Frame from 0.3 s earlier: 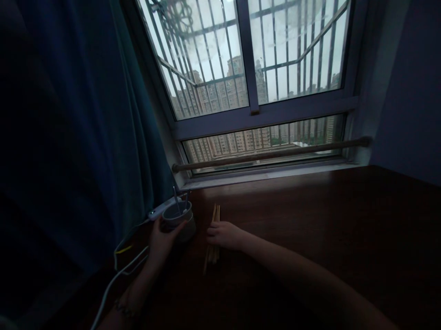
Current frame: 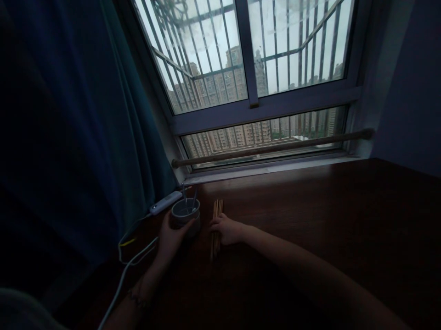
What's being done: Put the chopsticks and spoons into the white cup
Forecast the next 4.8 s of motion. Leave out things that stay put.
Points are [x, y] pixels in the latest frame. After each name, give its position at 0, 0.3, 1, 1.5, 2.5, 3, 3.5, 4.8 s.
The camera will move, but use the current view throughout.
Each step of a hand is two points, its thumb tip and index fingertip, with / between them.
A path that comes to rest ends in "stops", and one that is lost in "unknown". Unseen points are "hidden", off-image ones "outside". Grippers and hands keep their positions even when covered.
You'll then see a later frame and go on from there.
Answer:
white cup: [187, 217] [192, 215] [199, 216] [192, 215] [198, 216] [193, 217] [184, 216] [190, 216]
bundle of wooden chopsticks: [216, 229] [219, 228] [208, 235] stops
round metal spoon: [185, 199] [185, 199] [206, 215] [203, 209] [206, 217] [217, 197] [237, 216] [226, 230]
oval metal spoon: [194, 202] [194, 202] hidden hidden hidden [217, 194] [220, 212] [218, 228]
left hand: [193, 218]/[178, 208] [198, 223]/[182, 209] [199, 229]/[190, 210] [196, 223]/[181, 208] [199, 228]/[188, 210] [198, 226]/[184, 210] [192, 219]/[173, 208] [197, 225]/[179, 210]
right hand: [219, 240]/[210, 233] [224, 233]/[211, 227] [210, 210]/[210, 208] [216, 211]/[224, 211] [211, 208]/[212, 214] [226, 186]/[225, 192] [237, 195]/[237, 200] [226, 211]/[226, 213]

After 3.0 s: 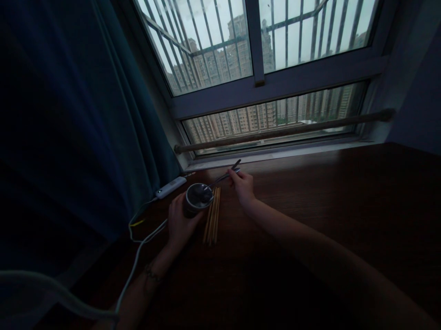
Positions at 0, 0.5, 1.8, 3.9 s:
white cup: [198, 200] [188, 199] [195, 199] [180, 198]
round metal spoon: [220, 181] [241, 200] [231, 213] [231, 202]
oval metal spoon: [222, 177] [225, 196] [222, 211] hidden
left hand: [202, 209]/[188, 193] [197, 202]/[177, 191] [201, 208]/[183, 193] [234, 221]/[235, 204]
right hand: [230, 170]/[229, 176] [241, 180]/[241, 184] [230, 196]/[230, 197] unknown

